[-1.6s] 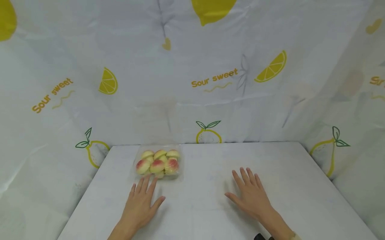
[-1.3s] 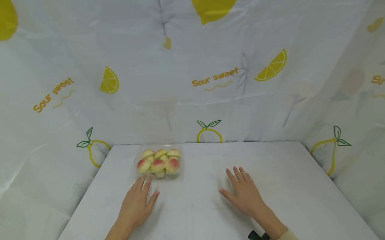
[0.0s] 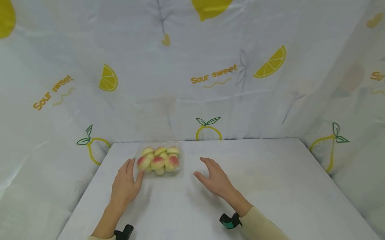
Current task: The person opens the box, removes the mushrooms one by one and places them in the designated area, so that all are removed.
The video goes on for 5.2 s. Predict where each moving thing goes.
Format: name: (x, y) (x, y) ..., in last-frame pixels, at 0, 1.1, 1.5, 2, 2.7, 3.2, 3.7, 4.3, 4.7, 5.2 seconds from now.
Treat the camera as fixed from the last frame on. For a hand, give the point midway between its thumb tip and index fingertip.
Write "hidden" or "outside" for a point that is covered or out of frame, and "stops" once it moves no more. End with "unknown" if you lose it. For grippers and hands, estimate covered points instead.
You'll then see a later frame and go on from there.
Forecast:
clear plastic clamshell box: (159, 159) (159, 159) (159, 159) (159, 159) (161, 159) (167, 159) (174, 160) (182, 161) (187, 162) (195, 163)
yellow mushroom with red-tipped cap: (172, 163) (172, 163) (172, 163) (172, 162) (174, 163) (181, 164) (187, 165) (196, 166) (201, 166) (209, 168)
yellow mushroom with red-tipped cap: (158, 164) (158, 164) (158, 164) (158, 164) (161, 164) (167, 165) (173, 167) (182, 168) (187, 169) (196, 171)
left hand: (142, 166) (139, 161) (141, 160) (143, 159) (148, 160) (154, 162) (160, 163) (168, 164) (174, 165) (181, 167)
right hand: (202, 166) (189, 160) (185, 159) (181, 158) (182, 158) (189, 160) (195, 161) (204, 163) (209, 163) (218, 164)

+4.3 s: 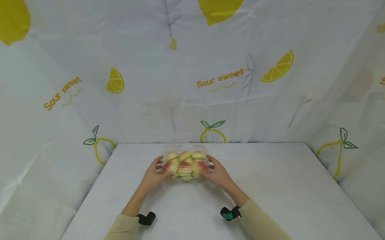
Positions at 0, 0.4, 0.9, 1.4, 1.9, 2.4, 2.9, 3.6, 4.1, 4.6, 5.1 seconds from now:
clear plastic clamshell box: (186, 163) (191, 164) (199, 166) (204, 168) (209, 171) (212, 174) stops
yellow mushroom with red-tipped cap: (200, 168) (204, 169) (213, 171) (220, 173) (225, 176) (227, 180) stops
yellow mushroom with red-tipped cap: (185, 170) (191, 171) (199, 173) (205, 175) (210, 178) (212, 182) stops
left hand: (172, 165) (177, 167) (185, 169) (191, 171) (195, 173) (196, 176) (196, 178) (196, 176) (197, 176) stops
right hand: (208, 165) (213, 166) (222, 167) (229, 170) (234, 173) (237, 178) (239, 177) (231, 180) stops

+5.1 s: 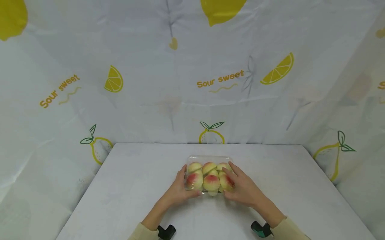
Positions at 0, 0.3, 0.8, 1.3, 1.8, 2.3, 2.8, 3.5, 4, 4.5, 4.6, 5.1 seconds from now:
right hand: (229, 181) (229, 181) (229, 181) (230, 179) (230, 177) (231, 174) (230, 174) (229, 174) (230, 172) (234, 168) (234, 167) (238, 162)

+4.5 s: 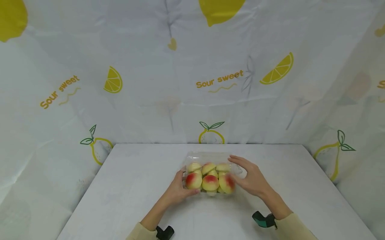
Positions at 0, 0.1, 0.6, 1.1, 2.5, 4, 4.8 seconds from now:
right hand: (234, 168) (234, 167) (238, 162) (241, 157) (238, 150) (239, 155) (237, 163)

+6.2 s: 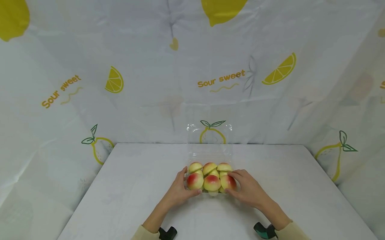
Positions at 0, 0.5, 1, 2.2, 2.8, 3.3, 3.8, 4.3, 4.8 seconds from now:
yellow mushroom with red-tipped cap: (227, 183) (229, 181) (232, 177) (244, 167) (249, 163) (251, 166) (251, 168) (250, 168) (239, 167)
right hand: (232, 183) (232, 181) (235, 177) (248, 166) (253, 161) stops

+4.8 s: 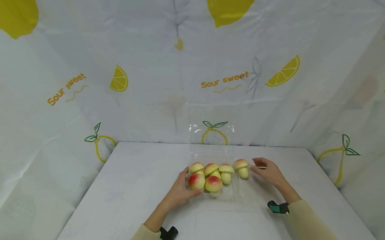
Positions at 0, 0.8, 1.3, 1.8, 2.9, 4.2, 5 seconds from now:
yellow mushroom with red-tipped cap: (214, 185) (214, 185) (214, 185) (214, 185) (214, 184) (219, 180) (228, 174)
right hand: (256, 164) (252, 162) (241, 167) (230, 173) (217, 184) (223, 179) (232, 173)

